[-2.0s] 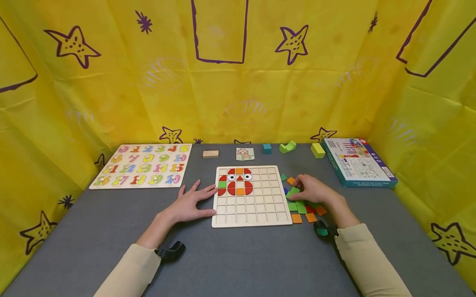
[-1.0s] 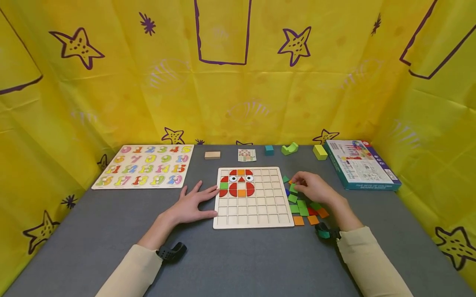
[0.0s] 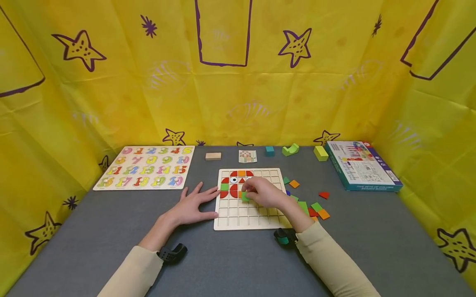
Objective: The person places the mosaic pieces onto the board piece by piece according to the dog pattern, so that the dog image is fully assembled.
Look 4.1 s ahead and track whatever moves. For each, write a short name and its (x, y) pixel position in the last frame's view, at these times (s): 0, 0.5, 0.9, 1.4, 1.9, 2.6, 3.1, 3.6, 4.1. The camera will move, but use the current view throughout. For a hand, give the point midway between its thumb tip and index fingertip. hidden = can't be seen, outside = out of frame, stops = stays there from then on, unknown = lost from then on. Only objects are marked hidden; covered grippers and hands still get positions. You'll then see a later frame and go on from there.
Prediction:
green square tile: (295, 199) (295, 199) (295, 199) (295, 199) (295, 199) (293, 198) (293, 199) (285, 196) (258, 205)
right hand: (241, 196) (238, 201) (238, 203) (251, 191) (279, 190) (290, 199) (291, 199) (283, 194) (254, 204)

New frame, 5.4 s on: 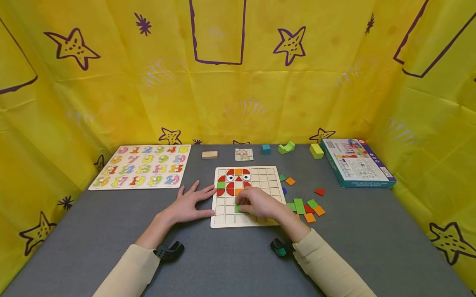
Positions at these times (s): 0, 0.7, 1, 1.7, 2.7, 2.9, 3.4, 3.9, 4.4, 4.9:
green square tile: (298, 202) (298, 202) (298, 202) (298, 202) (278, 200) (267, 204) (245, 212) (240, 217) stops
right hand: (234, 210) (260, 194) (281, 194) (295, 204) (276, 198) (263, 202) (241, 211) (236, 216) (237, 219) (243, 204)

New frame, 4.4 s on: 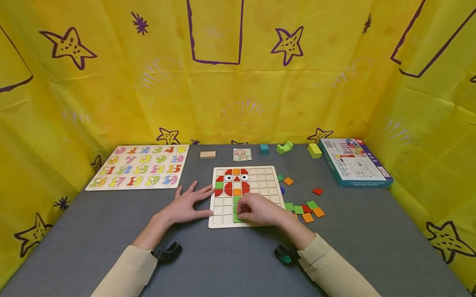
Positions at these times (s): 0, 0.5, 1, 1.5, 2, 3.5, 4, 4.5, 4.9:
orange square tile: (288, 181) (288, 181) (287, 181) (287, 180) (287, 180) (274, 184) (249, 196) stops
right hand: (235, 219) (241, 204) (264, 183) (281, 178) (287, 180) (271, 183) (245, 195) stops

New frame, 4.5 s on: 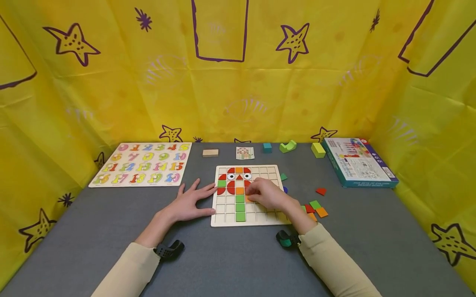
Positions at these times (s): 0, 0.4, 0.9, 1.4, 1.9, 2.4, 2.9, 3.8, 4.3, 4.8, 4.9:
orange square tile: (296, 218) (296, 218) (296, 218) (296, 218) (295, 218) (296, 218) (296, 218) (270, 207) (253, 205) stops
right hand: (244, 199) (246, 197) (269, 193) (287, 205) (291, 219) (290, 222) (291, 220) (265, 208) (248, 205) (245, 208) (246, 209)

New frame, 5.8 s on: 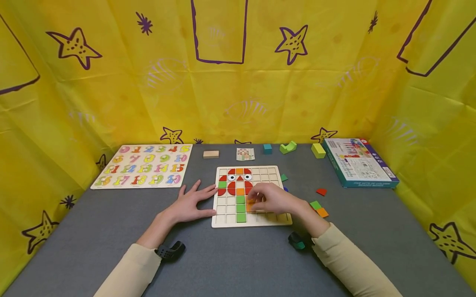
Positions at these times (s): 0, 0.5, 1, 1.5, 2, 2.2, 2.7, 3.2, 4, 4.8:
orange square tile: (312, 219) (312, 219) (312, 219) (311, 218) (312, 219) (312, 219) (298, 213) (270, 201) (260, 199) (259, 199)
right hand: (247, 207) (268, 202) (294, 213) (307, 221) (307, 223) (307, 223) (294, 213) (267, 199) (255, 199) (288, 194)

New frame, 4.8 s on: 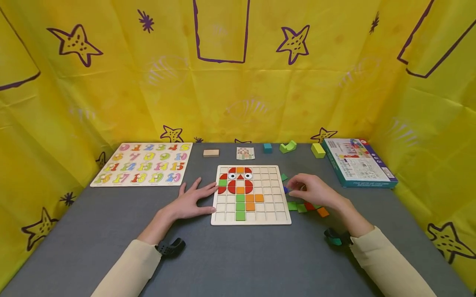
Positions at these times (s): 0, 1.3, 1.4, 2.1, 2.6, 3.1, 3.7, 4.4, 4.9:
orange square tile: (323, 212) (323, 214) (323, 215) (324, 214) (314, 209) (280, 201) (260, 205) stops
right hand: (287, 193) (314, 211) (316, 212) (319, 217) (310, 210) (276, 202) (257, 206) (260, 203) (275, 198)

